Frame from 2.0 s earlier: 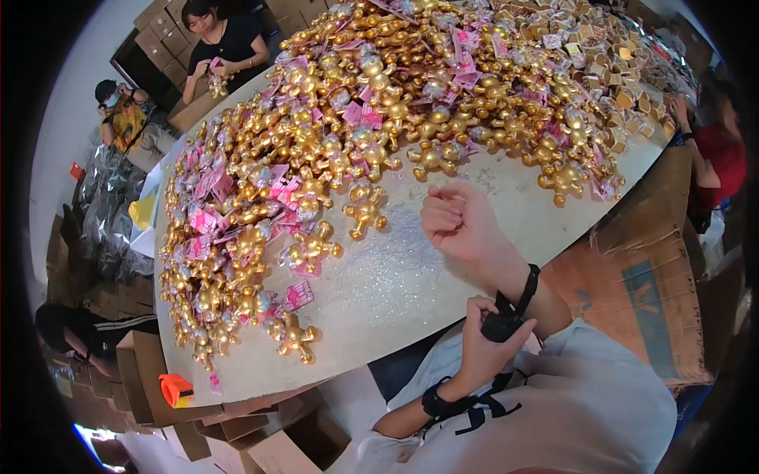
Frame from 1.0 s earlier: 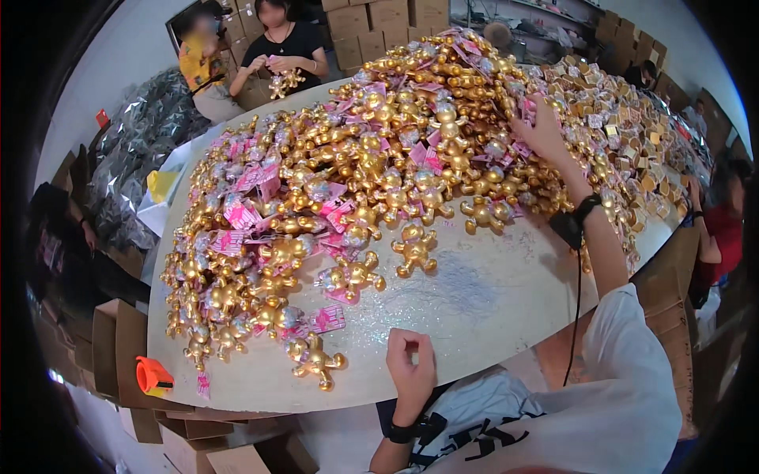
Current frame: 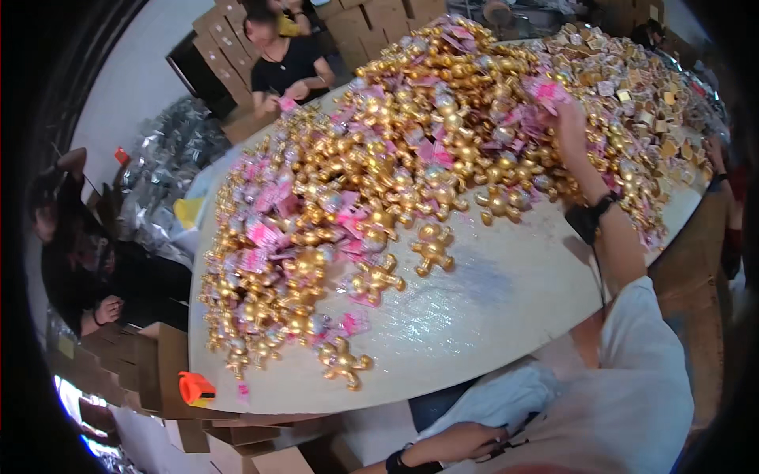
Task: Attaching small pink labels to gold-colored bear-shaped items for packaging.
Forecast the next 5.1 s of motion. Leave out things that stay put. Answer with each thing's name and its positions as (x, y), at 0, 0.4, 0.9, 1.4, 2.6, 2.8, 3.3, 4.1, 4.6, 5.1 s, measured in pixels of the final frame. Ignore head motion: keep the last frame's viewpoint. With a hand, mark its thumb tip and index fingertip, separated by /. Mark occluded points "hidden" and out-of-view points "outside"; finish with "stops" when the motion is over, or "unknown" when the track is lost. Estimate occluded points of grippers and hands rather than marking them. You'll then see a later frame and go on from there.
bunch of gold bears with pink tags: (536, 109) (512, 201) (504, 385) (460, 395) (437, 351) (451, 327) (438, 325) (476, 320) (474, 341) (469, 346)
left hand: (496, 449)/(500, 439) (472, 445)/(481, 436) (521, 369)/(506, 335) (450, 394)/(433, 378) (449, 330)/(424, 329) (472, 317)/(453, 304) (478, 314)/(453, 285) (470, 313)/(479, 350) (483, 341)/(480, 325) (497, 363)/(468, 304)
right hand: (558, 99)/(550, 101) (592, 165)/(575, 175) (523, 359)/(515, 358) (536, 132)/(529, 102) (559, 195)/(540, 182) (462, 310)/(452, 302) (442, 308)/(436, 285) (619, 281)/(580, 238) unknown

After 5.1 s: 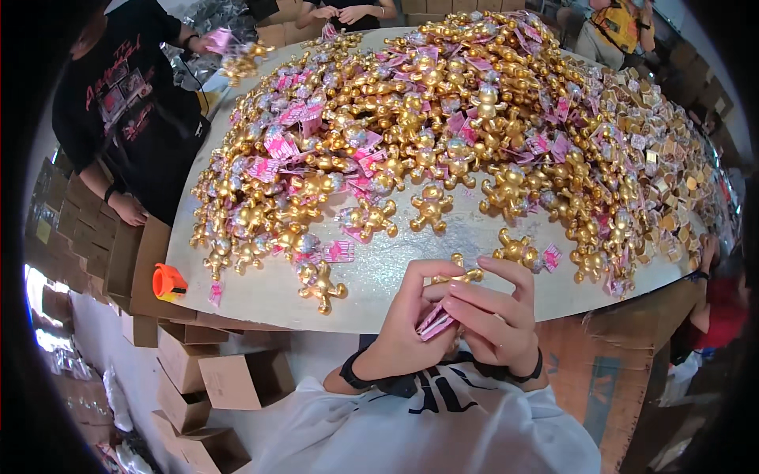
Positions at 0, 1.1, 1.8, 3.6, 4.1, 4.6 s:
bunch of gold bears with pink tags: (446, 303) (445, 291) (447, 301) (414, 305) (369, 299) (391, 297)
left hand: (461, 324)/(457, 270) (454, 304)/(450, 290) (447, 318)/(446, 304) (408, 297)/(413, 283) (333, 280)/(332, 257) (373, 325)/(405, 312)
right hand: (461, 321)/(450, 301) (483, 286)/(498, 285) (482, 335)/(442, 278) (420, 300)/(418, 286) (432, 339)/(424, 331) (469, 372)/(459, 360)

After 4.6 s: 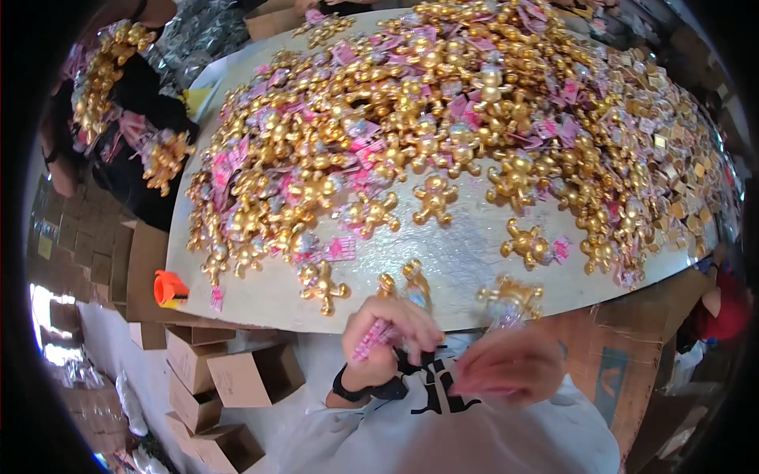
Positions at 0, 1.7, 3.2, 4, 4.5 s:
bunch of gold bears with pink tags: (394, 314) (455, 321) (430, 328) (383, 317) (413, 332)
gold bear with pink tag: (529, 244) (482, 307) hidden hidden hidden
gold bear with pink tag: hidden hidden hidden (565, 133) (519, 294)
left hand: (376, 347)/(410, 326) (437, 347)/(461, 313) (429, 319)/(424, 308) (361, 307)/(386, 306) (385, 291)/(396, 298)
right hand: (479, 387)/(468, 377) (504, 378)/(493, 366) (548, 184)/(549, 175) (577, 113)/(580, 106) (541, 225)/(558, 212)

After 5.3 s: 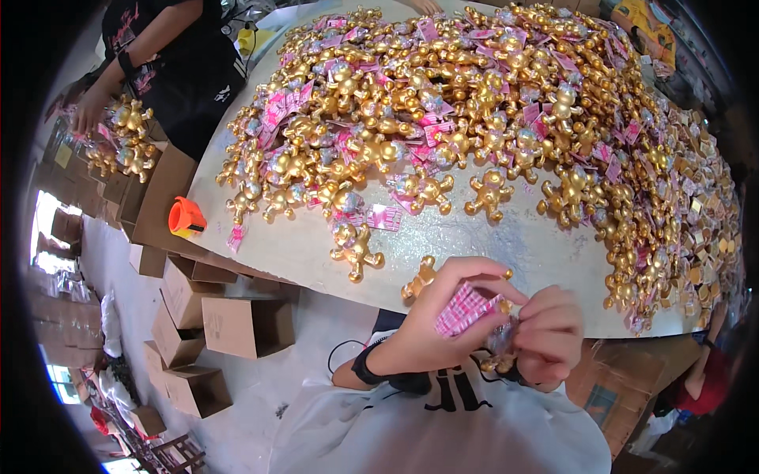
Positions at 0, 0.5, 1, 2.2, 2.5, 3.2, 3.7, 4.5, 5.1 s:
bunch of gold bears with pink tags: (468, 313) (449, 292) (453, 288) (360, 367) (407, 346) (455, 329) (464, 321) (463, 324) (457, 331)
thin tie string: hidden hidden hidden hidden hidden hidden hidden (533, 305) (473, 323)
left hand: (505, 324)/(497, 270) (487, 302)/(483, 255) (492, 308)/(484, 263) (325, 415)/(337, 390) (373, 346)/(397, 362) (410, 276)/(436, 291) (435, 294)/(448, 301) (449, 309)/(454, 308) (469, 326)/(469, 326)
right hand: (556, 383)/(514, 336) (503, 325)/(485, 298) (500, 321)/(486, 289) (530, 343)/(527, 328) (518, 344)/(510, 327) (514, 343)/(509, 333) (508, 339)/(504, 330) (538, 322)/(542, 321) (476, 330)/(480, 318)

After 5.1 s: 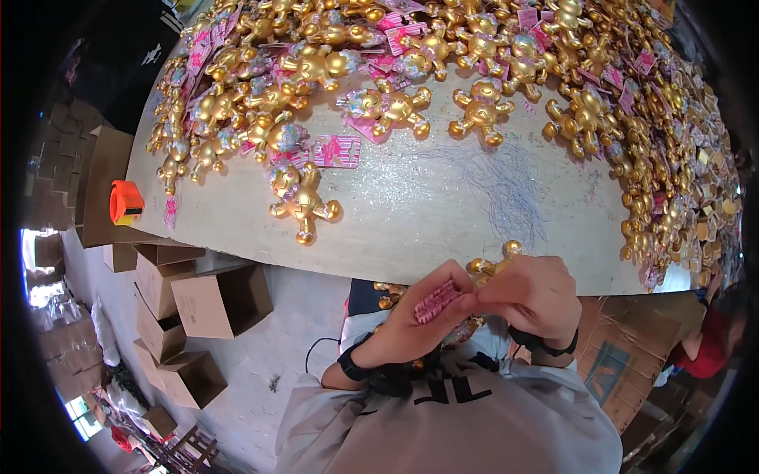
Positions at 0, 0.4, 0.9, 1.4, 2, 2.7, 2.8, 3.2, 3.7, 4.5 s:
bunch of gold bears with pink tags: (453, 308) (455, 310) (438, 315) (435, 316) (440, 315) (429, 309) stops
thin tie string: (477, 296) (490, 273) (455, 271) (451, 278) (459, 297) (438, 295) (438, 294) (432, 288) hidden hidden
left hand: (471, 300)/(470, 301) (448, 283)/(447, 292) (446, 279)/(444, 289) (434, 271)/(434, 285) (416, 256)/(438, 269) (404, 260)/(436, 268) (405, 259)/(437, 268) (394, 252)/(431, 264) (397, 255)/(435, 268) (409, 258)/(440, 269)
right hand: (481, 305)/(486, 290) (515, 276)/(514, 267) (471, 296)/(469, 272) (465, 288)/(462, 270) (477, 299)/(482, 292) (446, 306)/(463, 306) (446, 306)/(463, 306) (443, 304)/(458, 303) (434, 303)/(450, 298) (438, 304)/(450, 295)

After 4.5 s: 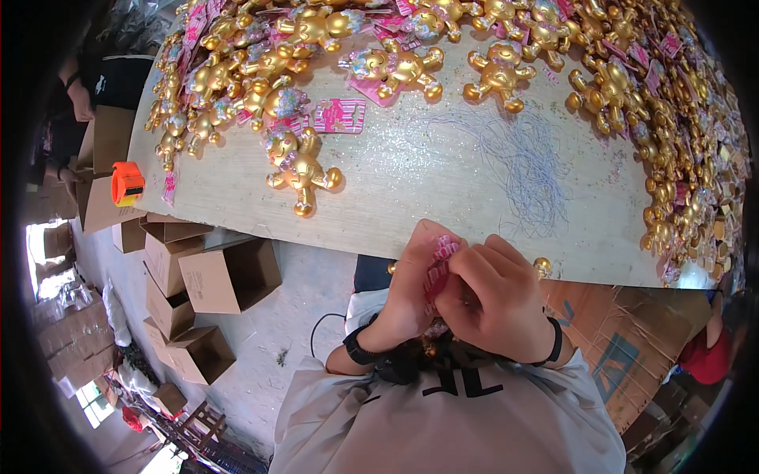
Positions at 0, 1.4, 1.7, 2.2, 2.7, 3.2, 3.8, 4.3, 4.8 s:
bunch of gold bears with pink tags: (439, 287) (442, 289) (442, 290) (454, 305) (463, 301) (470, 298) (459, 308) (441, 294) (401, 299)
left hand: (418, 232)/(452, 246) (432, 237)/(456, 248) (426, 234)/(456, 248) (441, 296)/(454, 265) (439, 275)/(446, 297) (438, 270)/(448, 287) (427, 284)/(422, 302) (428, 320)/(431, 317) (395, 399)/(410, 381)
right hand: (448, 286)/(462, 277) (453, 276)/(471, 274) (452, 279)/(463, 274) (464, 322)/(479, 306) (525, 296)/(527, 283) (629, 252)/(622, 254) (620, 227)/(617, 225) (568, 327)/(567, 325) (443, 363)/(449, 358)

